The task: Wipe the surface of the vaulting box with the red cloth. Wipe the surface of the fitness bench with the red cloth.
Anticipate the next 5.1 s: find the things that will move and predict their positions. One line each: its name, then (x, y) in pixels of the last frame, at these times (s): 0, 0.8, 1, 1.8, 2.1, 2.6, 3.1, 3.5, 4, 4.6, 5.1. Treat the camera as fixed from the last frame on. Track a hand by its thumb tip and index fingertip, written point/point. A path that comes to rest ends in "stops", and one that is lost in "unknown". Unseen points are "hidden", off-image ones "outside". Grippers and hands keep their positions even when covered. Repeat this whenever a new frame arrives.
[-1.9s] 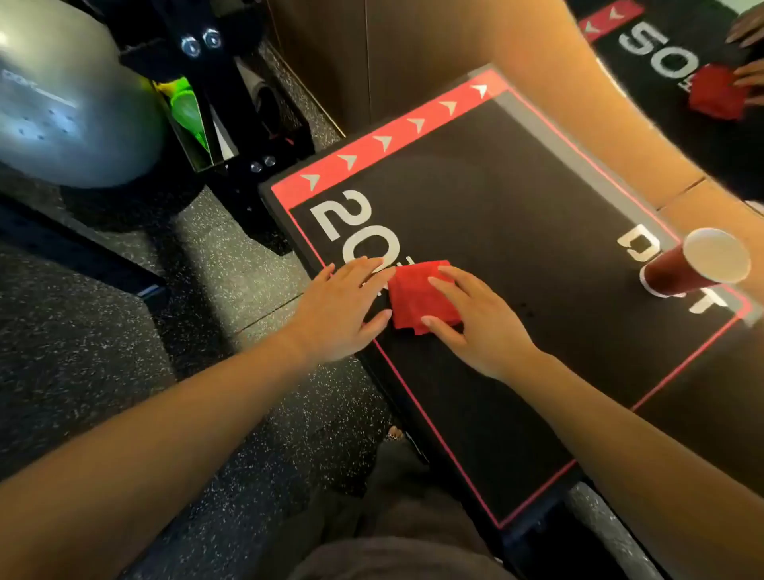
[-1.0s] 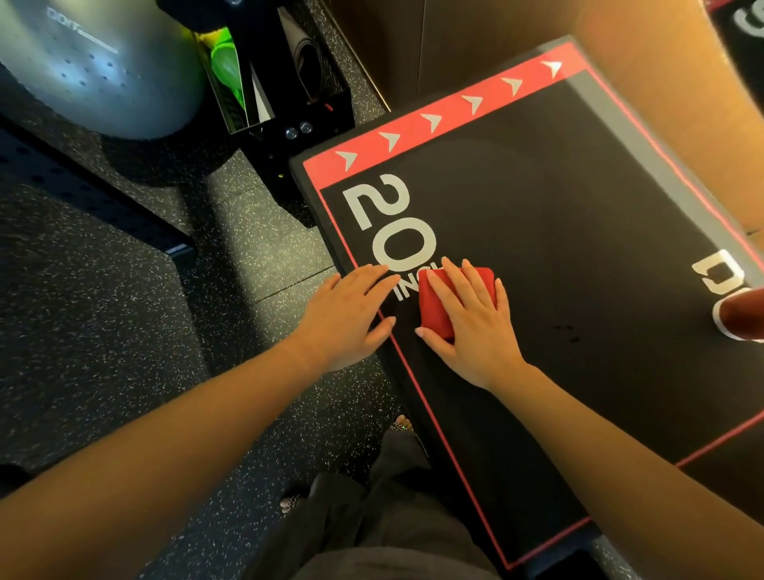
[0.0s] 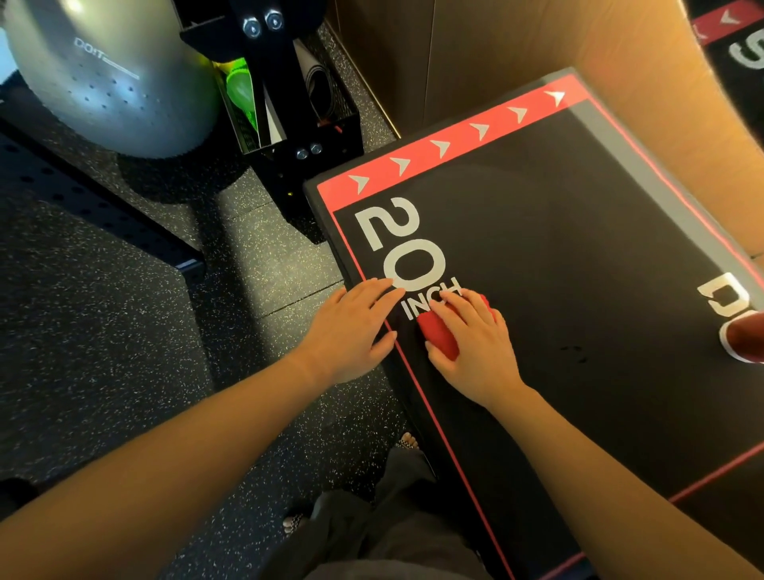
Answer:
red cloth: (450, 325) (434, 351) (435, 350) (301, 436) (177, 527) outside outside outside outside outside outside
left hand: (398, 330)/(400, 283) (362, 356)/(364, 304) (343, 371)/(344, 316) (240, 432)/(231, 369) (131, 561)/(113, 495) outside outside outside outside outside outside
right hand: (424, 341)/(432, 296) (412, 365)/(414, 326) (379, 359)/(407, 317) (280, 427)/(279, 393) (151, 522)/(146, 498) outside outside outside outside outside outside

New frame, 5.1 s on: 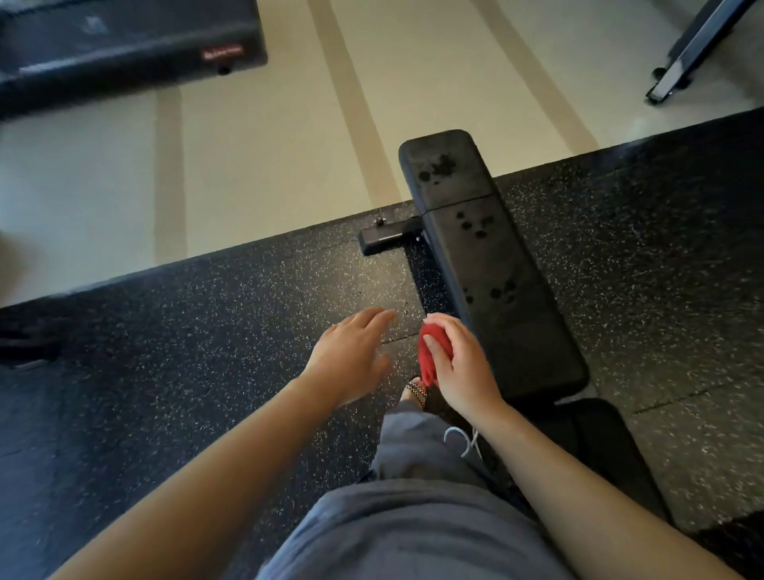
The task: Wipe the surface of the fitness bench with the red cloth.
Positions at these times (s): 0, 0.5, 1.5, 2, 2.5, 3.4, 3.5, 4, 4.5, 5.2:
red cloth: (433, 352) (426, 212) (446, 201) (473, 267) (445, 207) (435, 162) (435, 165) (436, 164) (438, 164) (441, 176)
left hand: (395, 349)/(397, 300) (398, 198)/(407, 164) (445, 165)/(483, 158) (462, 236)/(494, 230) (434, 183)/(460, 181) (416, 151)/(434, 148) (418, 154)/(435, 150) (427, 152)/(444, 151) (425, 153)/(437, 154) (445, 173)/(460, 169)
right hand: (424, 334)/(422, 322) (422, 195)/(421, 189) (460, 188)/(471, 190) (483, 254)/(491, 254) (454, 196)/(463, 198) (429, 158)/(446, 160) (424, 163)/(444, 160) (428, 163)/(448, 156) (436, 158)/(454, 152) (452, 183)/(470, 181)

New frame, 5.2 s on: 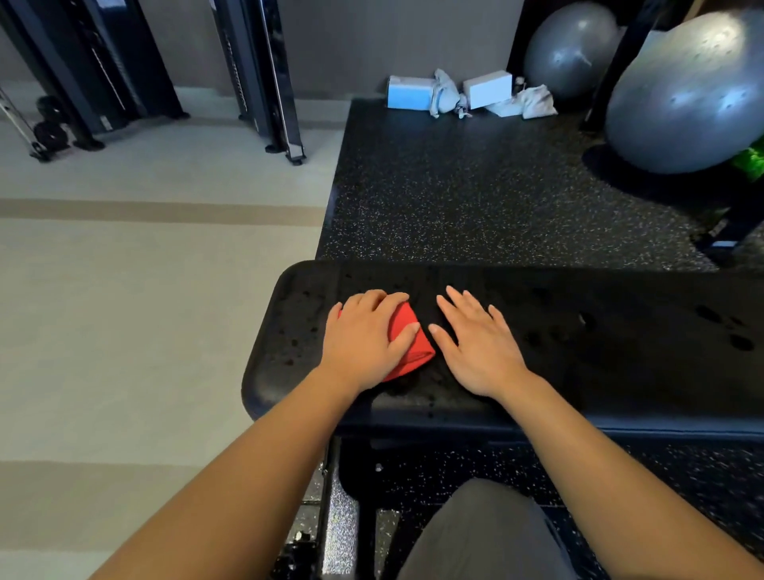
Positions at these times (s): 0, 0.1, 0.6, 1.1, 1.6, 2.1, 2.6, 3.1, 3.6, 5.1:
red cloth: (400, 341) (395, 331) (375, 313) (364, 308) (350, 317) (352, 282) (353, 297) (333, 310) (326, 279) (324, 281)
left hand: (415, 323)/(405, 295) (411, 314)/(403, 289) (425, 311)/(414, 285) (384, 325)/(393, 285) (371, 334)/(370, 288) (376, 295)/(377, 267) (379, 308)/(381, 279) (354, 327)/(359, 294) (349, 287)/(344, 263) (353, 286)/(350, 264)
right hand: (433, 324)/(440, 291) (434, 324)/(439, 291) (451, 310)/(464, 284) (447, 313)/(461, 287) (439, 331)/(455, 294) (439, 328)/(451, 295) (440, 325)/(451, 294) (431, 324)/(438, 295) (408, 321)/(409, 290) (406, 322)/(408, 291)

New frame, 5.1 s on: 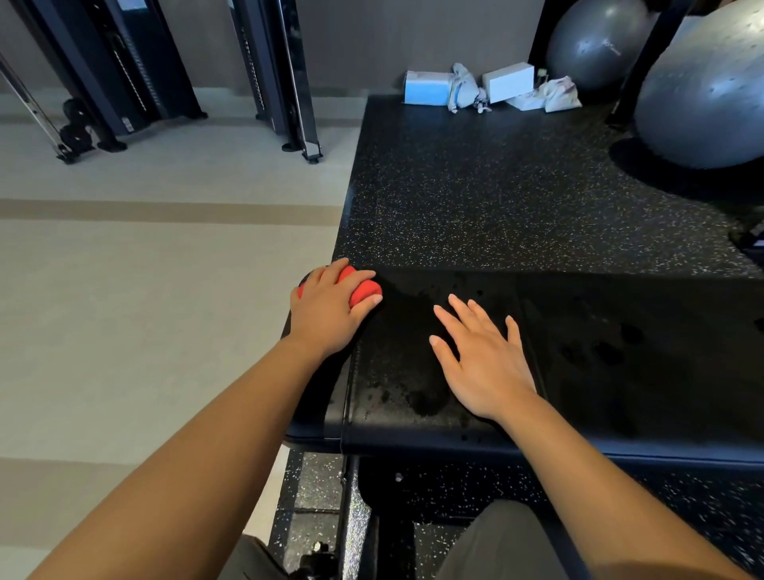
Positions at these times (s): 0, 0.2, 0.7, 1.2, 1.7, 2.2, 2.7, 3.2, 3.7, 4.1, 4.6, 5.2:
red cloth: (346, 288) (350, 266) (361, 303) (402, 271) (402, 311) (410, 306) (425, 297) (431, 291) (439, 284) (447, 285) (443, 305) (442, 322)
left hand: (376, 294)/(373, 270) (377, 267)/(371, 253) (391, 311)/(388, 290) (433, 271)/(428, 259) (436, 326)/(428, 297) (434, 324)/(436, 288) (454, 322)/(445, 268) (458, 307)/(446, 269) (459, 296)/(457, 256) (462, 294)/(466, 259) (466, 321)/(459, 284) (460, 344)/(460, 302)
right hand: (434, 334)/(436, 300) (434, 334)/(436, 299) (451, 334)/(451, 303) (473, 334)/(473, 302) (475, 335)/(473, 304) (523, 351)/(515, 315) stops

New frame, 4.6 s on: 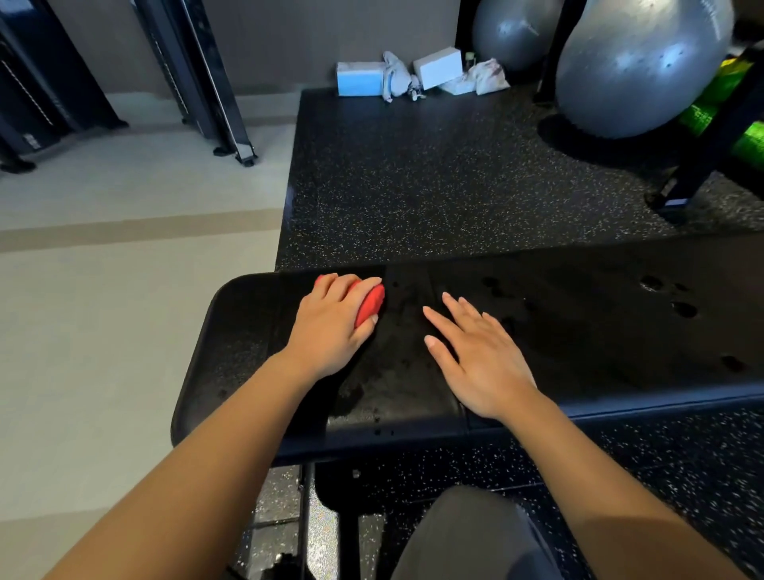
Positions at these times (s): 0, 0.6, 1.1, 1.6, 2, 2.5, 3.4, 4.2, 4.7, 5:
red cloth: (357, 301) (354, 320) (356, 308) (331, 347) (332, 343) (263, 350) (249, 369) (248, 392) (287, 364) (289, 389)
left hand: (377, 315)/(373, 279) (371, 339)/(372, 297) (378, 304)/(377, 283) (354, 355)/(357, 324) (353, 352)/(355, 324) (285, 351)/(283, 320) (270, 372)/(263, 344) (269, 399)/(262, 362) (309, 371)/(301, 336) (314, 399)/(307, 357)
right hand: (428, 334)/(425, 302) (432, 337)/(426, 303) (431, 335)/(425, 302) (429, 339)/(426, 302) (430, 339)/(426, 305) (383, 352)/(389, 311) (385, 353)/(389, 314) (390, 359)/(391, 319) (424, 355)/(425, 315) (422, 354)/(423, 315)

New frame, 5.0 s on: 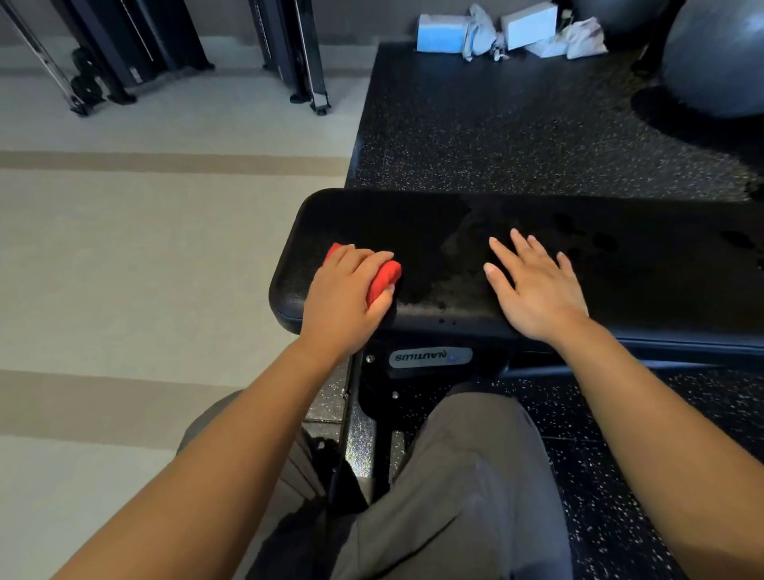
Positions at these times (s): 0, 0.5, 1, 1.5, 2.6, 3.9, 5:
red cloth: (369, 274) (375, 279) (413, 279) (375, 269) (448, 277) (469, 258) (480, 209)
left hand: (391, 283)/(385, 252) (396, 289)/(392, 257) (434, 296)/(432, 266) (393, 276)/(389, 251) (490, 290)/(482, 263) (493, 269)/(488, 244) (505, 216)/(503, 193)
right hand: (490, 265)/(493, 236) (547, 262)/(549, 240) (559, 267)/(557, 242) (557, 264)/(557, 241) (559, 264)/(556, 240) (555, 266)/(557, 240) (538, 252)/(545, 223)

